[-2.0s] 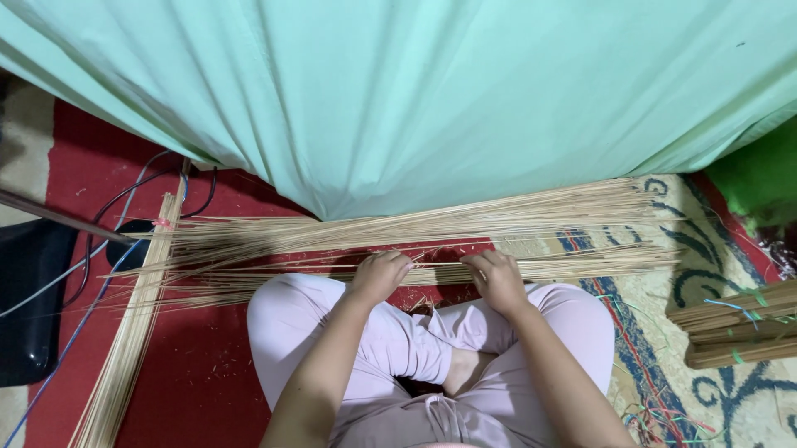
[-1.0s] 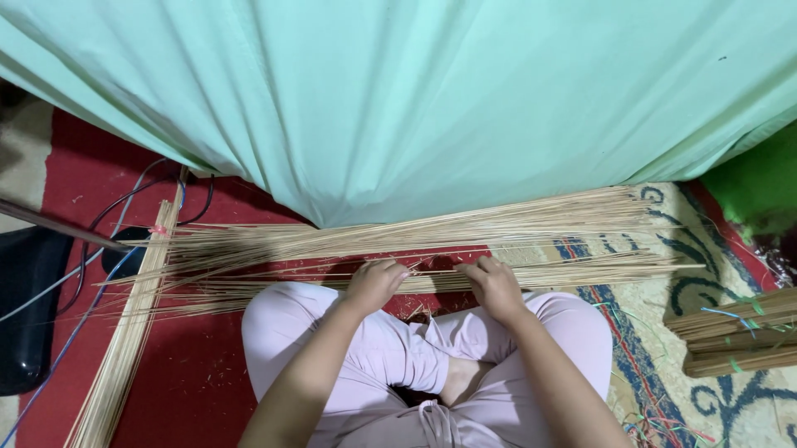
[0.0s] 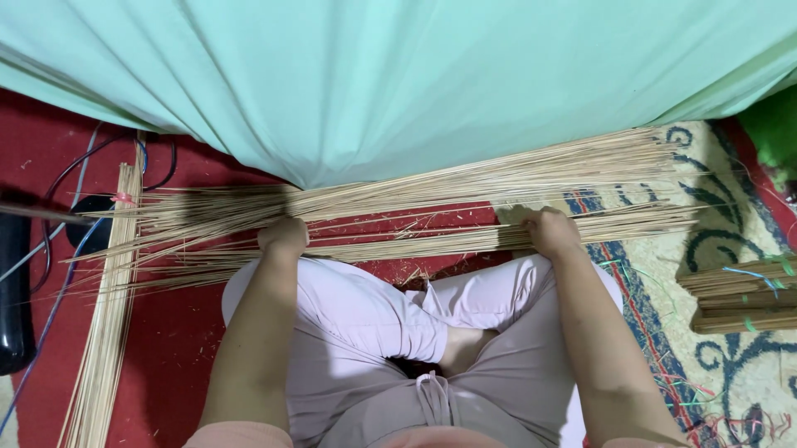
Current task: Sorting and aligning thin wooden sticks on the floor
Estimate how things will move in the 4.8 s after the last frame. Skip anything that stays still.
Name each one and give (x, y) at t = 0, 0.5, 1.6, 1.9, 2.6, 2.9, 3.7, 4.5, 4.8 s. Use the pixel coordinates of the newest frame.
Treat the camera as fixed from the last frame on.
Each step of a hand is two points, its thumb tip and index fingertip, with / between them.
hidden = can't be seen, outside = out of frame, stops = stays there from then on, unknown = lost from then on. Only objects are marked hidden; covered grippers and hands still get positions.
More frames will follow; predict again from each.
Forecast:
left hand: (292, 237)/(296, 239) (260, 241)/(265, 242) (362, 263)/(362, 253) (361, 251)/(363, 247) (364, 248)/(365, 240) (363, 249)/(364, 239) (371, 249)/(374, 239) stops
right hand: (529, 226)/(525, 224) (528, 226)/(522, 224) (503, 249)/(496, 225) (501, 242)/(496, 227) (506, 237)/(494, 219) (505, 234)/(492, 216) (502, 237)/(490, 218) stops

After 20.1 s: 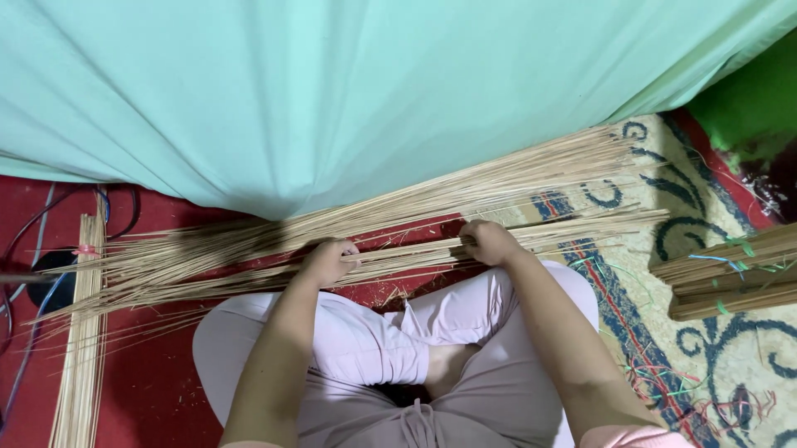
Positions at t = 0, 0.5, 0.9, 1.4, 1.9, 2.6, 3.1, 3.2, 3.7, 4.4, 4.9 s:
left hand: (356, 267)/(358, 256) (358, 272)/(357, 261) (355, 269)/(356, 262) (353, 272)/(355, 261) (356, 273)/(360, 262) (358, 271)/(356, 265) (356, 288)/(353, 278) (358, 288)/(354, 278) (361, 282)/(355, 272) (371, 267)/(359, 262) (373, 263)/(369, 259)

